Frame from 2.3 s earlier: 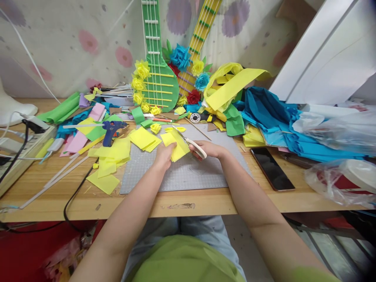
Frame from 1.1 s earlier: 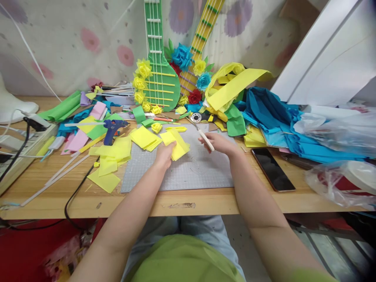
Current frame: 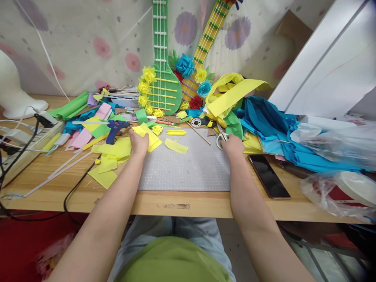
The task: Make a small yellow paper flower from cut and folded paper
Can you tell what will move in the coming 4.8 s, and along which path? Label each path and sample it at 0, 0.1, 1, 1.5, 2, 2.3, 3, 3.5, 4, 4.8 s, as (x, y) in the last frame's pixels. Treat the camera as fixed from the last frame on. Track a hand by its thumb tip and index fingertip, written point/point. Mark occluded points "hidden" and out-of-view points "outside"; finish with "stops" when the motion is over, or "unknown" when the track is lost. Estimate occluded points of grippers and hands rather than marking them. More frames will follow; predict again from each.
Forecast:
single thin yellow paper square: hidden hidden hidden hidden (148, 137) (167, 140) (175, 143) (179, 146) stops
right hand: (221, 142)/(227, 138) (221, 140)/(227, 137) (211, 135)/(210, 132) (184, 141)/(185, 136) (154, 137)/(155, 136) (175, 135)/(175, 132) (187, 152)/(184, 149) (187, 147)/(187, 146) (186, 144)/(190, 137) (188, 143)/(190, 139)

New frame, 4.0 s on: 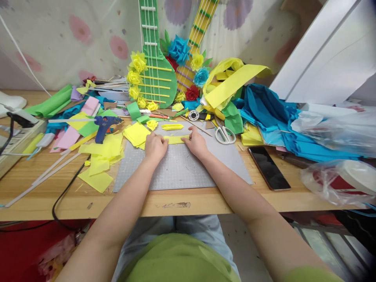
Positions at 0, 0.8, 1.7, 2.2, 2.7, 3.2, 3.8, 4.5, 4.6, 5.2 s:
left hand: (167, 140)/(164, 144) (168, 140)/(174, 139) (179, 144)/(173, 140) (173, 142)/(173, 141) (175, 151)/(185, 148) (173, 149)/(167, 156) (175, 144)/(171, 134) (168, 143)/(168, 132) (168, 141)/(166, 132) (170, 147)/(171, 146)
right hand: (183, 138)/(187, 131) (185, 138)/(187, 133) (192, 140)/(192, 132) (183, 139)/(181, 138) (186, 139)/(182, 138) (189, 140)/(182, 135) (192, 139)/(185, 132) (187, 141)/(179, 135) (183, 143)/(176, 139) (179, 147)/(177, 148)

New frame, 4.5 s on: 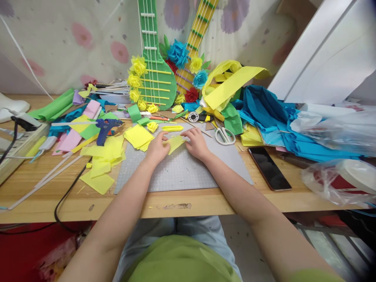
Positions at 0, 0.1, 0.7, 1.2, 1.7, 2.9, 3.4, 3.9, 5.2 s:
single thin yellow paper square: (176, 143) (175, 143) (176, 141) (175, 141) (176, 140) (177, 140) (175, 142) (177, 142) (170, 137)
left hand: (168, 145)/(168, 134) (168, 143)/(167, 134) (170, 148)/(171, 147) (169, 150)/(170, 150) (169, 150)/(170, 150) (175, 148)/(172, 148) (164, 149)/(170, 146) (170, 150)/(172, 150) (175, 147)/(176, 147)
right hand: (187, 142)/(180, 137) (183, 145)/(176, 141) (179, 149)/(177, 149) (178, 148)/(180, 149) (177, 147)/(180, 149) (179, 147)/(181, 142) (181, 147)/(182, 142) (189, 144)/(184, 142) (186, 147)/(179, 142)

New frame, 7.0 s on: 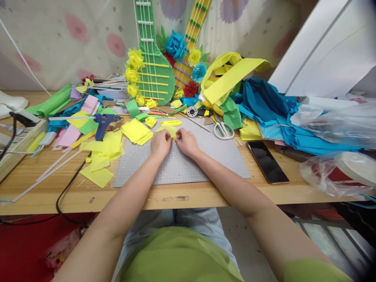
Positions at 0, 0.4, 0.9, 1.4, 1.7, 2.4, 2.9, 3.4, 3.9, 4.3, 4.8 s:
single thin yellow paper square: (170, 131) (171, 132) (170, 133) (171, 135) (169, 137) (176, 135) stops
left hand: (171, 138)/(170, 137) (173, 139)/(170, 138) (161, 141)/(167, 137) (167, 137)/(167, 134) (158, 140)/(166, 132) (177, 140)/(176, 130) (171, 143)/(172, 143) (168, 142)/(170, 143) (168, 142)/(169, 143) (173, 141)/(170, 142) (174, 141)/(174, 142)
right hand: (176, 139)/(176, 135) (178, 140)/(176, 136) (182, 140)/(177, 135) (188, 138)/(182, 132) (183, 142)/(176, 138) (182, 140)/(175, 134) (183, 140)/(177, 136) (178, 142)/(179, 143) (178, 141)/(180, 143) (177, 141)/(180, 143) (184, 140)/(181, 135)

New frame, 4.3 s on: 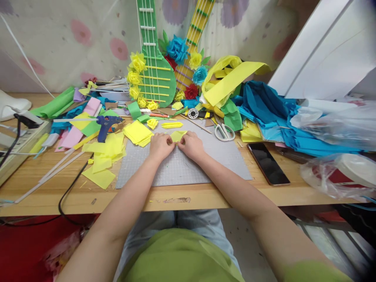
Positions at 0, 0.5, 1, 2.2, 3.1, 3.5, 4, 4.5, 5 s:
single thin yellow paper square: (177, 136) (178, 138) (178, 138) (169, 134) (172, 135) (173, 136) (173, 135) (173, 136) (170, 137)
left hand: (175, 142)/(171, 144) (176, 143)/(175, 143) (171, 143)/(175, 142) (176, 144)/(178, 141) (173, 140)/(170, 134) (172, 141)/(171, 135) (173, 141)/(173, 142) (174, 142)/(173, 141) (159, 142)/(169, 135)
right hand: (179, 143)/(182, 144) (185, 142)/(182, 137) (183, 142)/(181, 137) (188, 143)/(180, 134) (178, 141)/(178, 135) (179, 141)/(178, 135) stops

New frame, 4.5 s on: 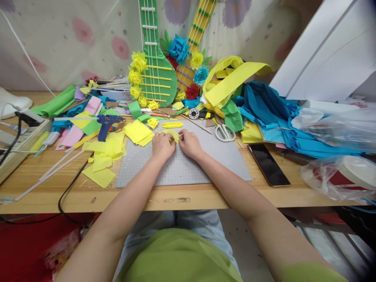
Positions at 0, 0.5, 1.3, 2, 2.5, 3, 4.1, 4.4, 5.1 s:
left hand: (174, 141)/(173, 141) (159, 142)/(169, 135) (170, 144)/(170, 138) (171, 140)/(170, 137) (169, 139)/(170, 134) (169, 140)/(171, 140) (171, 140)/(171, 141) (168, 140)/(171, 140) (168, 132)/(169, 129)
right hand: (181, 141)/(178, 135) (182, 140)/(178, 136) (183, 141)/(178, 138) (181, 140)/(182, 135) (182, 139)/(180, 135) (183, 139)/(180, 136) (184, 140)/(179, 135) (185, 140)/(179, 135) (190, 138)/(186, 129)

